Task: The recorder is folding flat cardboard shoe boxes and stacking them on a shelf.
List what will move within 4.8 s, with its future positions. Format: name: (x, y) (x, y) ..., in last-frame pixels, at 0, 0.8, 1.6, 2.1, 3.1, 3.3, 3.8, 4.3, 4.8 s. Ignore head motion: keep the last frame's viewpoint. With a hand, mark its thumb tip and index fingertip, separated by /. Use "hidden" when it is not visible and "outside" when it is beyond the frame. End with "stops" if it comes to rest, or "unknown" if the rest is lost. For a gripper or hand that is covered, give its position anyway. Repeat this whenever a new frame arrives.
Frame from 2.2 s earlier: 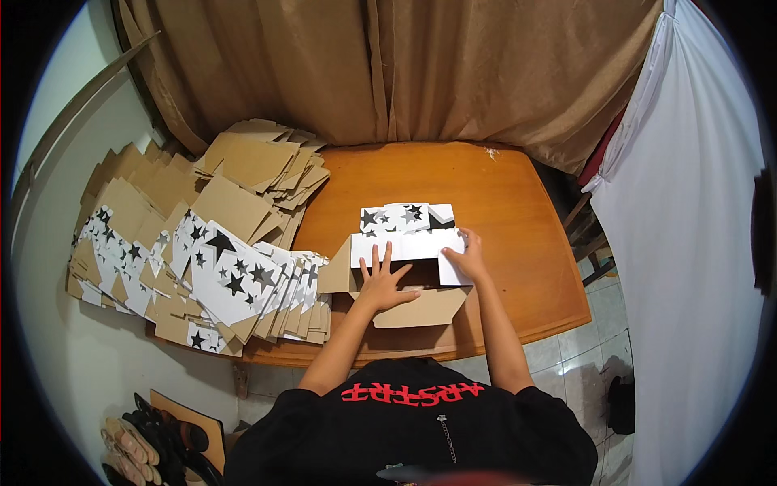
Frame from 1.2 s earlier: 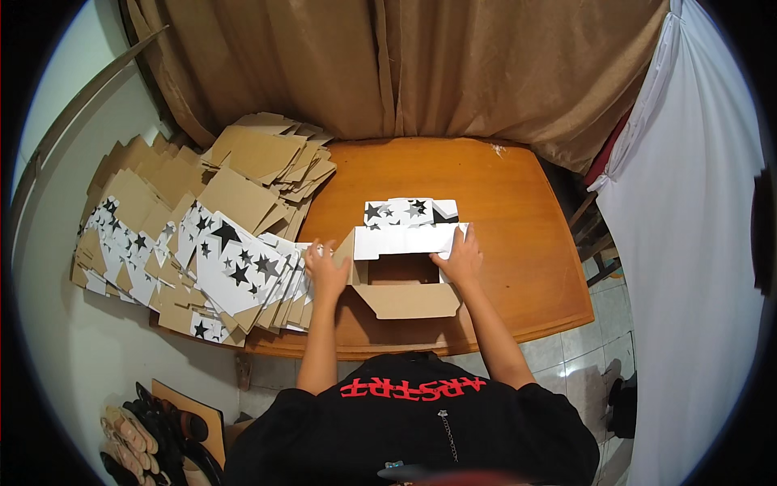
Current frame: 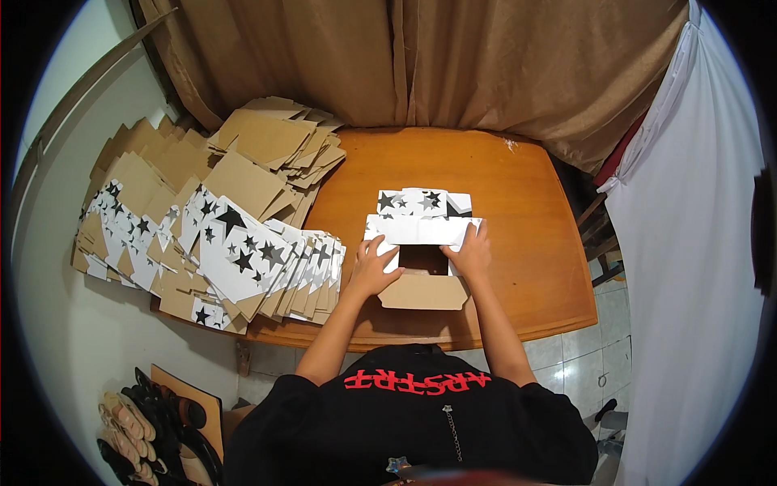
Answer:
white star-patterned cardboard shoe box: (424, 245) (426, 244) (425, 244) (423, 245) (417, 244) (418, 243) (385, 189) (406, 228) (420, 234)
left hand: (402, 273)/(396, 252) (400, 283)/(394, 263) (398, 278)/(394, 253) (400, 251)/(386, 232) (376, 281)/(359, 238) (358, 277)/(357, 255) (329, 217)/(332, 214) (346, 222)/(345, 229) (375, 262)/(366, 252)
right hand: (446, 246)/(474, 226) (459, 236)/(475, 220) (438, 250)/(453, 216) (445, 235)/(452, 220) (405, 258)/(409, 217) (371, 278)/(357, 227) (400, 197)/(424, 142) (455, 271)/(469, 244) (480, 255)/(478, 248)

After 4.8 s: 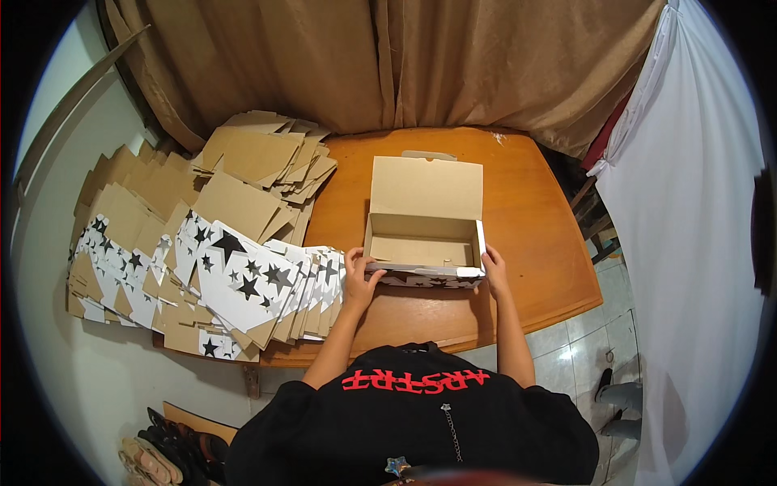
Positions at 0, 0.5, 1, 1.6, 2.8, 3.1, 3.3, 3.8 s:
left hand: (384, 272)/(373, 263) (382, 273)/(373, 263) (374, 274)/(370, 270) (380, 277)/(374, 273) (394, 274)/(388, 270) (422, 290)/(412, 271) (419, 293)/(414, 274) (411, 288)/(406, 271)
right hand: (485, 253)/(482, 246) (479, 257)/(482, 242) (475, 276)/(474, 266) (477, 272)/(481, 267) (468, 263)/(475, 255) (458, 266)/(464, 251) (457, 266)/(460, 253) (457, 267)/(459, 256)

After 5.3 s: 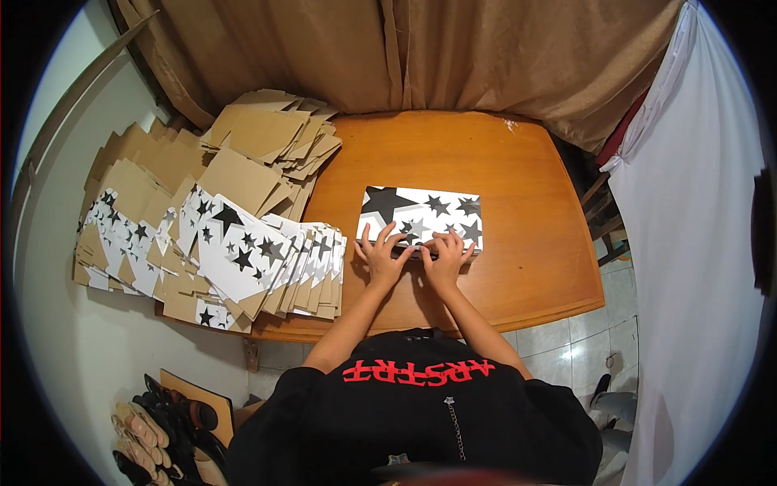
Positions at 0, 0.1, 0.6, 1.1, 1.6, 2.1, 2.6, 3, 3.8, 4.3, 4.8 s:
white star-patterned cardboard shoe box: (420, 221) (420, 221) (422, 223) (421, 222) (391, 231) (379, 256) outside hidden hidden hidden hidden
left hand: (413, 251)/(404, 240) (414, 250)/(406, 239) (415, 251)/(411, 240) (412, 250)/(408, 240) (374, 260)/(363, 256) (387, 331)/(354, 310) outside unknown
right hand: (424, 250)/(427, 249) (424, 249)/(427, 249) (423, 250)/(427, 246) (446, 227)/(459, 211) (436, 252)/(439, 240) (424, 300)/(425, 274) outside unknown

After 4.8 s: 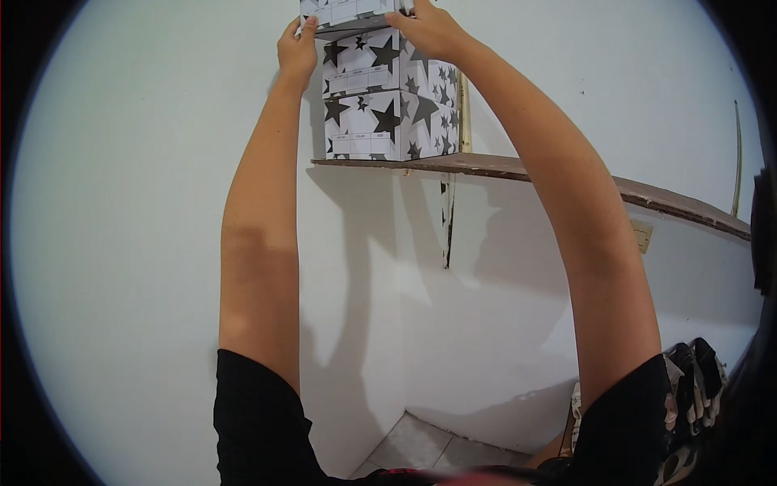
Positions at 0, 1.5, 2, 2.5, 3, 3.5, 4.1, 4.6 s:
white star-patterned cardboard shoe box: (356, 12) outside hidden hidden hidden hidden hidden hidden
left hand: (320, 16)/(308, 19) (662, 69)/(658, 69) unknown
right hand: (393, 16)/outside (627, 220)/(616, 154) unknown

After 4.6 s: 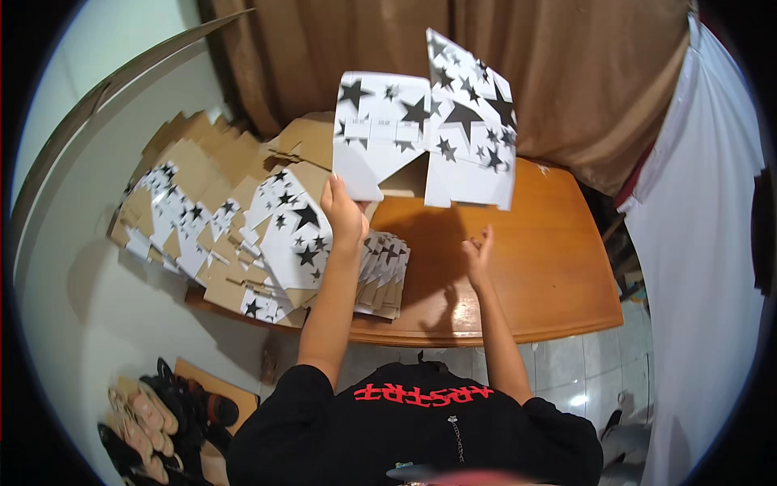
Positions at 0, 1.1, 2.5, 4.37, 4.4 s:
white star-patterned cardboard shoe box: (427, 131) (512, 251) (490, 258) (480, 265) (480, 265)
left hand: (335, 176)/(350, 171) (460, 290)/(448, 268) (437, 264)/(423, 251) (448, 312)/(427, 252) (447, 312)/(429, 252)
right hand: (459, 246)/(487, 229) (546, 262)/(544, 257) (533, 276)/(543, 265) (560, 269)/(553, 269) (561, 268)/(552, 266)

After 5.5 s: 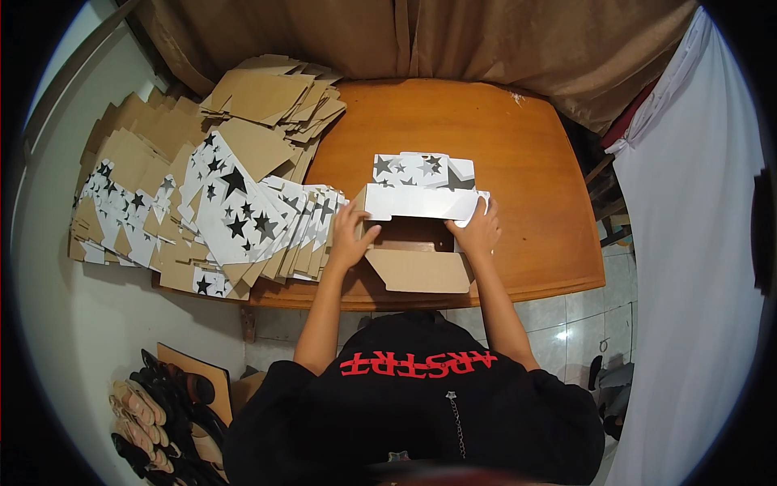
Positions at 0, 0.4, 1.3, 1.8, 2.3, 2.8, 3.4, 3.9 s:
white star-patterned cardboard shoe box: (421, 224) (421, 223) (427, 223) (427, 221) (428, 212) stops
left hand: (380, 237)/(369, 218) (352, 217)/(333, 199) (403, 268)/(402, 232) (377, 292)/(405, 248) (397, 220)/(391, 208) (400, 226)/(403, 222) (385, 245)/(370, 202) (374, 242)/(368, 221)
right hand: (452, 222)/(483, 200) (452, 219)/(486, 201) (451, 220)/(486, 201) (470, 204)/(485, 197) (492, 196)/(486, 196) (459, 222)/(486, 201) (416, 229)/(430, 187) (388, 246)/(367, 183)

